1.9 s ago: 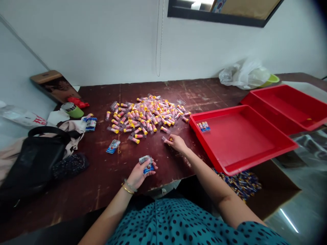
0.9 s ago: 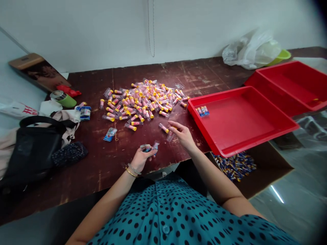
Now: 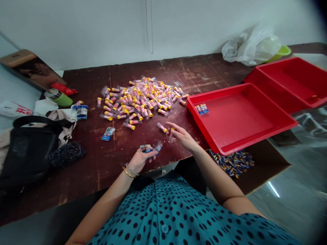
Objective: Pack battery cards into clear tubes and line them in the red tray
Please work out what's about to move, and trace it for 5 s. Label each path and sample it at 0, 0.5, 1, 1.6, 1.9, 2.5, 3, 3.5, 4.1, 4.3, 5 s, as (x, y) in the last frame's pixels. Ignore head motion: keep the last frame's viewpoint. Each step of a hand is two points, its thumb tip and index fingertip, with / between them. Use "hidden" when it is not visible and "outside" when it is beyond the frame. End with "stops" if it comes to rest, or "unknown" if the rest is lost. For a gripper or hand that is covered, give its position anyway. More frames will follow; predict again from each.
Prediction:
stack of blue printed cards: (147, 150) (151, 153) (151, 152) (155, 151) (155, 152) (153, 149) (148, 149) (140, 151) (146, 154) (142, 152) (145, 151)
pink tube with yellow cap: (172, 135) (166, 135) (167, 138) (165, 148) (166, 148) (219, 105) (207, 106) stops
pink tube with yellow cap: (162, 127) (162, 127) (162, 127) (162, 127) (162, 127) (162, 127) (162, 127) (166, 136) (159, 146) (160, 140) (161, 140)
blue printed card sleeve: (158, 147) (161, 148) (161, 148) (163, 156) (163, 156) (219, 109) (208, 110) stops
left hand: (158, 151)/(153, 152) (160, 153)/(155, 154) (162, 153)/(157, 152) (165, 151)/(164, 149) (165, 152)/(165, 149) (161, 147)/(162, 144) (155, 146)/(156, 146) (147, 146)/(149, 148) (154, 153)/(152, 155) (152, 151)/(150, 153) (157, 155)/(152, 153)
right hand: (170, 131)/(165, 124) (168, 130)/(167, 125) (170, 132)/(173, 132) (165, 148)/(166, 145) (167, 149)/(167, 144) (215, 101)/(218, 100) (177, 106)/(178, 105) (160, 137)/(161, 139) (152, 149)/(156, 150) (157, 142)/(158, 141) (163, 137)/(158, 129)

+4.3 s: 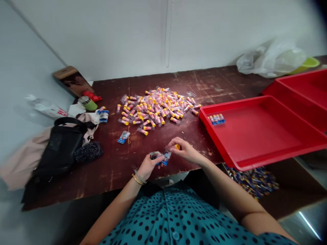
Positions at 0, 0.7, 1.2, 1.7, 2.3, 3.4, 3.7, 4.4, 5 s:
stack of blue printed cards: (156, 157) (158, 157) (164, 161) (167, 157) (163, 156) (154, 153) (154, 155) (161, 154) (165, 156)
pink tube with yellow cap: (175, 147) (174, 147) (173, 156) (174, 156) (229, 118) (225, 116) stops
pink tube with yellow cap: (175, 120) (175, 120) (175, 120) (175, 120) (175, 120) (169, 146) (175, 143) (173, 147) (173, 157)
blue printed card sleeve: (167, 157) (167, 158) (168, 166) (171, 164) (230, 122) (227, 120) stops
blue printed card sleeve: hidden hidden hidden hidden hidden (163, 156) (163, 157) (169, 160) (170, 167)
left hand: (166, 157)/(163, 160) (170, 161)/(165, 160) (172, 158)/(174, 159) (175, 156)/(177, 157) (170, 152)/(171, 152) (162, 153)/(161, 152) (164, 157)/(161, 157) (170, 158)/(168, 156) (173, 155)/(175, 155)
right hand: (171, 149)/(171, 149) (177, 144)/(173, 137) (176, 154)/(177, 152) (177, 156)/(177, 154) (232, 109)/(233, 111) (161, 147)/(163, 147) (173, 141)/(170, 135) (175, 144)/(177, 141) (175, 158)/(175, 152)

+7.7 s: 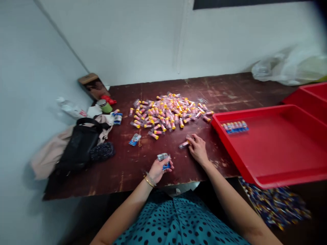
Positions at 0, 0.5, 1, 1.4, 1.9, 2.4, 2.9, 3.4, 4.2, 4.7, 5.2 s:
stack of blue printed cards: (165, 161) (152, 164) (168, 160) (168, 160) (167, 162) (170, 163) (173, 162) (176, 159) (161, 159) (150, 160) (162, 161)
pink tube with yellow cap: (184, 144) (189, 142) (180, 153) (188, 150) (179, 156) (178, 161) (179, 160) (215, 139) (248, 123) stops
pink tube with yellow cap: hidden (185, 146) (157, 147) (157, 147) (157, 147) (157, 147) (157, 147) (157, 147) (157, 147) (164, 156) (188, 151)
blue printed card sleeve: hidden hidden hidden (176, 161) (174, 167) (175, 170) (176, 169) (211, 145) (250, 127) stops
left hand: (170, 158)/(170, 160) (157, 159)/(159, 163) (177, 160)/(176, 159) (178, 165)/(173, 164) (177, 167)/(174, 165) (179, 164)/(178, 163) (181, 163)/(180, 163) (184, 157)/(185, 157) (168, 155)/(167, 159) (158, 158)/(157, 158) (172, 163)/(169, 163)
right hand: (190, 144)/(186, 138) (189, 145)/(190, 140) (178, 153)/(178, 156) (196, 148)/(195, 146) (184, 152)/(183, 149) (179, 163)/(179, 158) (181, 161)/(181, 157) (221, 134)/(220, 132) (184, 127)/(181, 126) (161, 155)/(160, 155) (186, 147)/(183, 139)

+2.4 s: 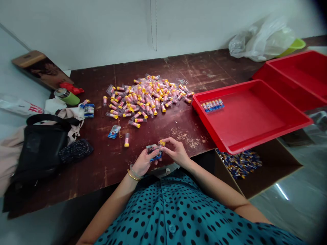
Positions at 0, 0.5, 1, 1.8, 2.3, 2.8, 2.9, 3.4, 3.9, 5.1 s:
stack of blue printed cards: (153, 151) (155, 149) (158, 146) (144, 148) (131, 151) (144, 150) (144, 150) (150, 149) (157, 149) (163, 142)
pink tube with yellow cap: (161, 147) (162, 146) (194, 121) (224, 100) stops
pink tube with yellow cap: (127, 140) (127, 140) (127, 140) (127, 140) (143, 144) (169, 136) (167, 134) (163, 139) (167, 145) (172, 139)
blue printed card sleeve: (159, 157) (160, 155) (191, 127) (225, 104) stops
blue printed card sleeve: hidden hidden hidden hidden hidden (155, 147) (155, 149) (159, 154) (164, 155) (169, 148)
left hand: (161, 150)/(161, 149) (163, 149)/(163, 148) (166, 143)/(168, 142) (150, 143)/(150, 147) (140, 148)/(140, 148) (155, 150)/(152, 151) (155, 152)/(152, 151) (160, 152)/(159, 151) (166, 149)/(166, 148) (171, 140)/(172, 139)
right hand: (161, 149)/(161, 144) (163, 147)/(163, 143) (199, 114)/(199, 113) (165, 111)/(162, 111) (143, 144)/(143, 144) (167, 132)/(164, 125) (168, 130)/(166, 124) (165, 135)/(166, 132) (167, 147)/(167, 145) (168, 154)/(172, 131)

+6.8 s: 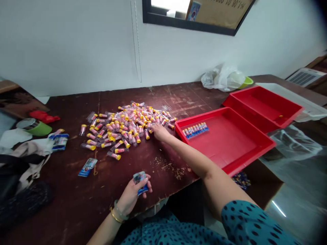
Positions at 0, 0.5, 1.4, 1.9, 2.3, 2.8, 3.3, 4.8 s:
stack of blue printed cards: (141, 182) (131, 187) (135, 190) (132, 194) (132, 193) (138, 191) (141, 190) (140, 181)
pink tube with yellow cap: hidden hidden (150, 187) (154, 176) (150, 183) (149, 192) (152, 192) (209, 132)
pink tube with yellow cap: hidden hidden (157, 178) (168, 164) (164, 167) (160, 185) (163, 185) (159, 177)
blue printed card sleeve: hidden hidden (143, 198) (143, 196) (143, 197) (145, 205) (149, 203) (211, 136)
left hand: (149, 178)/(149, 177) (140, 186)/(139, 181) (146, 190)/(146, 187) (145, 198)/(139, 198) (146, 200)/(141, 196) (149, 191)/(150, 185) (151, 191)/(153, 184) (153, 182)/(149, 181)
right hand: (156, 129)/(153, 129) (148, 140)/(146, 139) (148, 184)/(149, 184) (161, 167)/(160, 162) (156, 172)/(155, 167) (151, 190)/(153, 184) (154, 191)/(155, 185) (157, 177)/(156, 175)

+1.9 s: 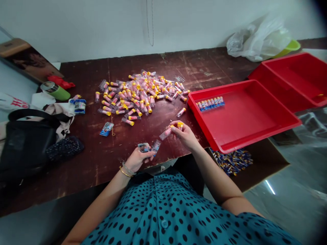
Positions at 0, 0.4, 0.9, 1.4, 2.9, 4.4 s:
stack of blue printed cards: (145, 148) (145, 148) (150, 147) (152, 147) (152, 140) (147, 150)
pink tube with yellow cap: (166, 133) (163, 137) (161, 145) (164, 145) (226, 99) (226, 99)
pink tube with yellow cap: (179, 127) (175, 129) (169, 144) (172, 144) (169, 137) (172, 141)
blue printed card sleeve: (156, 147) (156, 147) (158, 153) (161, 152) (227, 103) (227, 103)
left hand: (156, 152)/(151, 153) (157, 153)/(153, 151) (160, 148)/(159, 145) (162, 148)/(162, 144) (164, 141)/(159, 141) (158, 153)/(154, 154)
right hand: (172, 128)/(170, 125) (167, 132)/(166, 129) (162, 147)/(163, 143) (164, 147)/(165, 143) (168, 137)/(166, 136) (167, 137)/(165, 138)

